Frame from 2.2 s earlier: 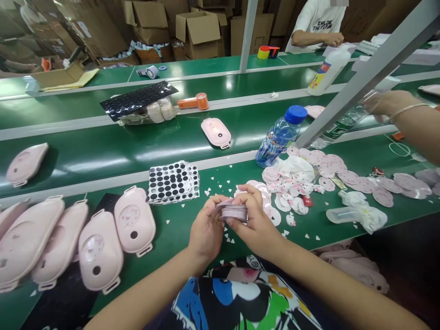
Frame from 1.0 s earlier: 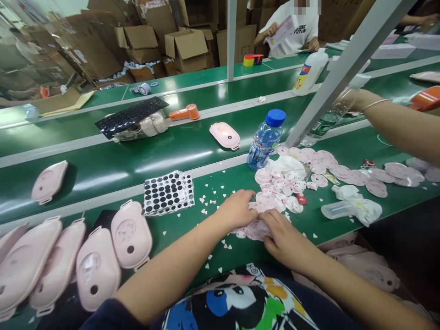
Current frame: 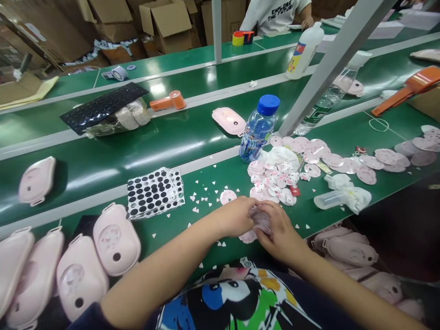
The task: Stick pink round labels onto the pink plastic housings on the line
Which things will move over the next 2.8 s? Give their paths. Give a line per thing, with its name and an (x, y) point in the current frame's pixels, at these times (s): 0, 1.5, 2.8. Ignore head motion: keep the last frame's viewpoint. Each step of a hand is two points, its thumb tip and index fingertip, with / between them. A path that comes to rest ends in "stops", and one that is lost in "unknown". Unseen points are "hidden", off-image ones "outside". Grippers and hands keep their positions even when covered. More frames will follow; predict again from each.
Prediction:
stack of pink round labels: (261, 220) (229, 187) (246, 210)
left hand: (248, 220)/(260, 212) (220, 170)/(224, 167) (223, 217)/(226, 205)
right hand: (261, 227)/(259, 208) (224, 192)/(221, 177) (265, 220)/(240, 203)

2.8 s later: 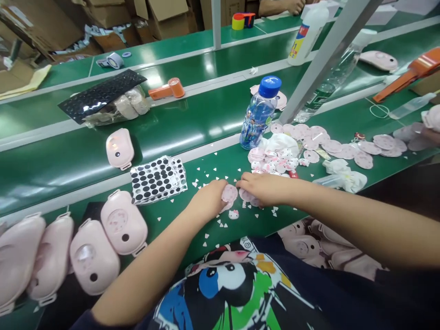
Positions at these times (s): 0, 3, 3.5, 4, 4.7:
stack of pink round labels: (246, 194) hidden hidden (227, 187) (236, 179)

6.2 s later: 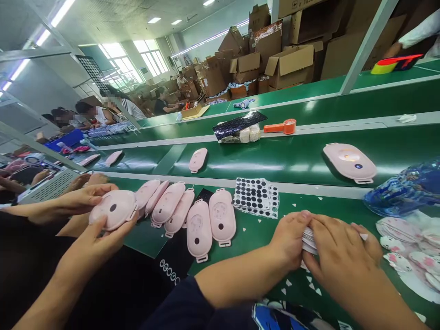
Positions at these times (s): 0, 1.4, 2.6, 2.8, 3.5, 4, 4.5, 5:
stack of pink round labels: (311, 240) (338, 209) (339, 212) (357, 207) (358, 222) (350, 199) stops
pink plastic housing with light: hidden (260, 150) (260, 150) (249, 155) (262, 156) (316, 227) (313, 224) (314, 227)
pink round label: hidden hidden hidden hidden hidden hidden (325, 229) (313, 236)
left hand: (310, 210)/(319, 222) (304, 202)/(305, 195) (278, 174)/(277, 167) (245, 152)/(244, 149) (257, 154)/(255, 152) (302, 223)/(293, 207) (304, 233)/(298, 211) (310, 238)/(303, 216)
right hand: (307, 242)/(304, 223) (329, 221)/(326, 208) (334, 221)/(329, 209) (345, 219)/(342, 208) (345, 238)/(342, 216) (366, 227)/(354, 224) (338, 227)/(340, 229) (323, 232)/(312, 230)

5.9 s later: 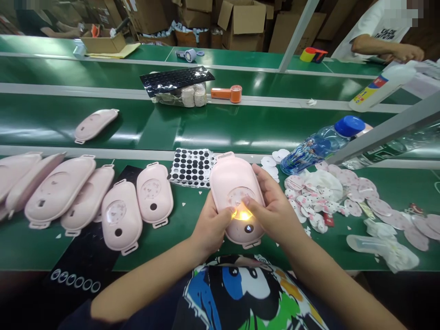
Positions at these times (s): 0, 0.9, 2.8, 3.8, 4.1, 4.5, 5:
pink plastic housing with light: (237, 199) (239, 197) hidden (222, 205) (220, 208) (221, 208) (219, 205)
pink round label: (240, 201) (240, 198) hidden (233, 222) (233, 226) (234, 227) (226, 208)
small clear glue bottle: (366, 245) (366, 245) (334, 231) (297, 255) (295, 258) (297, 260) (306, 235)
right hand: (245, 198)/(252, 167) (248, 203)/(252, 168) (337, 241)/(341, 225) (306, 264)/(289, 242) (301, 271)/(286, 246) (302, 273)/(288, 249) (299, 244)/(292, 221)

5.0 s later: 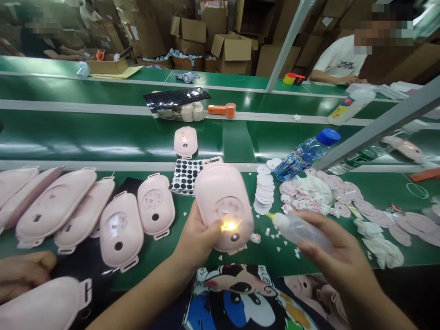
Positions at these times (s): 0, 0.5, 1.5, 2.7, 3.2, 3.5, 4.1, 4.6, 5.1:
stack of pink round labels: (264, 190) (264, 190) (262, 194) (266, 205) (274, 193) stops
pink plastic housing with light: (224, 206) (208, 198) (205, 197) (208, 199) (206, 201) (210, 201) (216, 202) (244, 212) (242, 213)
pink round label: (229, 212) (210, 200) (207, 199) (210, 201) (208, 201) (211, 202) (217, 204) (245, 215) (244, 212)
small clear glue bottle: (302, 232) (250, 180) (234, 174) (234, 174) (234, 174) (234, 174) (234, 174) hidden hidden
left hand: (225, 219)/(215, 196) (217, 202)/(199, 182) (211, 199)/(196, 182) (210, 204)/(201, 188) (214, 204)/(203, 185) unknown
right hand: (297, 240)/(289, 220) (248, 192)/(251, 178) (246, 185)/(253, 160) (267, 210)/(260, 199) (280, 197)/(279, 181) (344, 211)/(333, 207) (321, 210)/(316, 209) (264, 221)/(250, 217) (260, 220)/(249, 213)

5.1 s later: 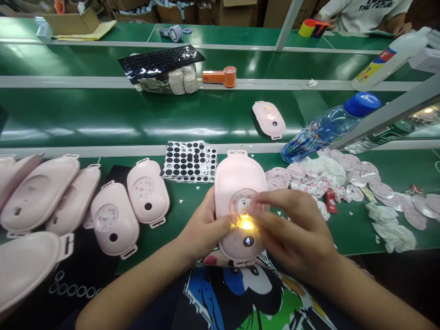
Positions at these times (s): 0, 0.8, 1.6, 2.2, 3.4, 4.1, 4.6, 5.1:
pink plastic housing with light: (241, 207) (246, 184) (267, 157) (259, 162) (233, 167) (225, 162) (225, 102) (207, 85)
pink round label: (243, 206) (251, 195) (258, 163) (260, 169) (239, 177) (224, 167) (226, 98) hidden
small white cat-face decoration: (244, 203) (248, 195) (257, 162) (260, 169) (238, 177) (223, 166) hidden hidden
left hand: (241, 213)/(234, 188) (240, 215)/(236, 185) (256, 187)/(242, 136) (252, 194)/(232, 140) (245, 185)/(233, 158) (227, 165)/(220, 146) (230, 92)/(223, 89) (206, 72)/(211, 78)
right hand: (263, 218)/(249, 212) (265, 195)/(250, 146) (275, 141)/(223, 106) (278, 94)/(229, 66) (258, 173)/(224, 135) (249, 183)/(242, 150) (291, 221)/(282, 195) (265, 180)/(257, 170)

